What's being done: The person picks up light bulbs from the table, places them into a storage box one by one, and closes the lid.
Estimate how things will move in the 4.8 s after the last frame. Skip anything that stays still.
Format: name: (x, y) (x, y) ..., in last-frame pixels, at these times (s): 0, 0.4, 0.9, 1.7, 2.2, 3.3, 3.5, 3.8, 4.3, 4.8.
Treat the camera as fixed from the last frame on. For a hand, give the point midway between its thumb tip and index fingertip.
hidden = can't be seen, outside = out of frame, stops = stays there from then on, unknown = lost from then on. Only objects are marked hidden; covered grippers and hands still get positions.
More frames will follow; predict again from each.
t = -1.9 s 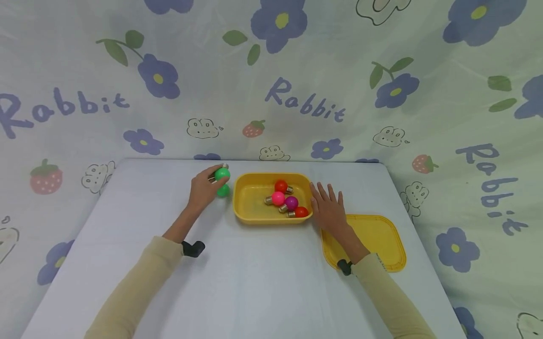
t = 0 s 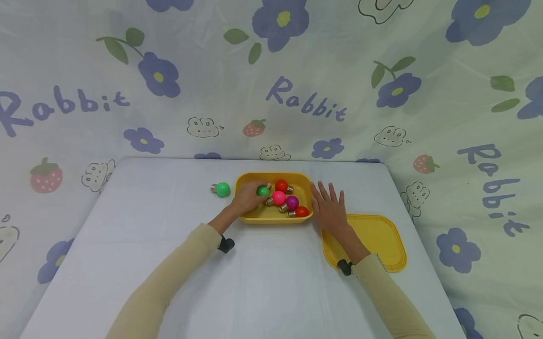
green light bulb: (221, 189) (221, 189) (221, 189) (221, 189) (221, 189) (223, 190) (223, 189) (225, 185) (240, 180) (263, 192)
left hand: (258, 192) (258, 192) (256, 187) (214, 182) (209, 187) (207, 192) (207, 190) (209, 186) (225, 183) (248, 194)

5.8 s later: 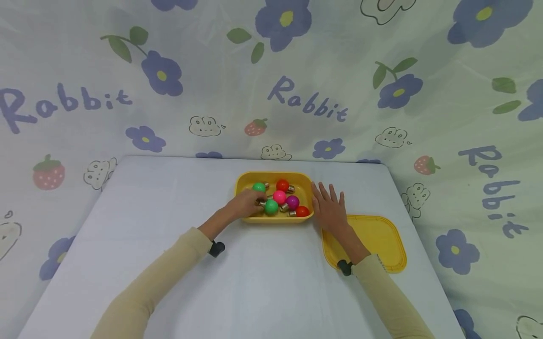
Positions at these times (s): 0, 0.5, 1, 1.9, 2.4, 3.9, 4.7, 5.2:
left hand: (256, 207) (256, 207) (255, 207) (227, 195) (229, 201) (304, 249) (311, 244) (318, 249)

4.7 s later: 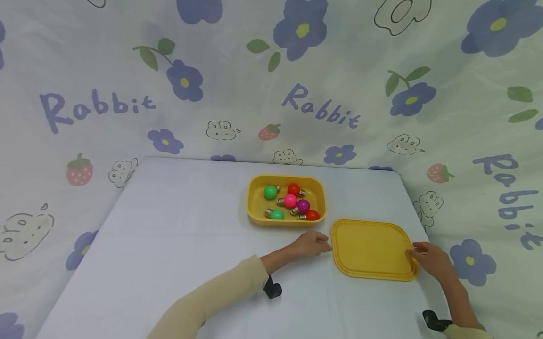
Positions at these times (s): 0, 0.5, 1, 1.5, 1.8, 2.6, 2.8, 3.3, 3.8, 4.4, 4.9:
yellow box lid: (375, 250) (375, 250) (373, 250) (370, 253) (368, 250) (338, 231) (331, 226) (313, 211) (309, 198) (306, 185) (301, 183)
left hand: (322, 247) (328, 252) (327, 249) (322, 249) (321, 248) (288, 227) (282, 222) (266, 206) (258, 197) (252, 187) (248, 180)
right hand: (405, 251) (403, 253) (400, 255) (397, 256) (394, 252) (369, 234) (361, 229) (343, 214) (341, 202) (337, 193) (330, 194)

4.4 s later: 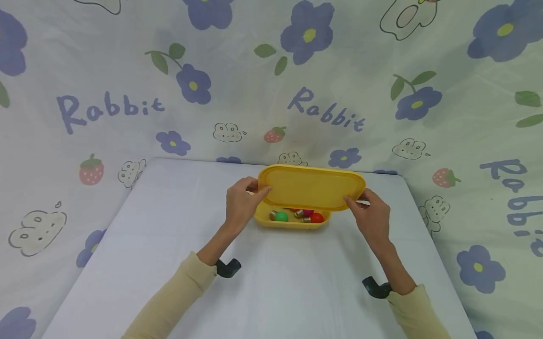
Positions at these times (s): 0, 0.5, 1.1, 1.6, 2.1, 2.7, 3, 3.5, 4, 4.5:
yellow box lid: (311, 187) (306, 185) (304, 184) (301, 185) (298, 187) (295, 189) (295, 188) (291, 190) (290, 196) (292, 199)
left hand: (258, 188) (253, 181) (253, 175) (248, 175) (246, 182) (248, 188) unknown
right hand: (342, 195) (334, 196) (336, 191) (333, 192) (330, 194) (326, 197) (323, 196) (318, 200) (315, 207) (316, 210)

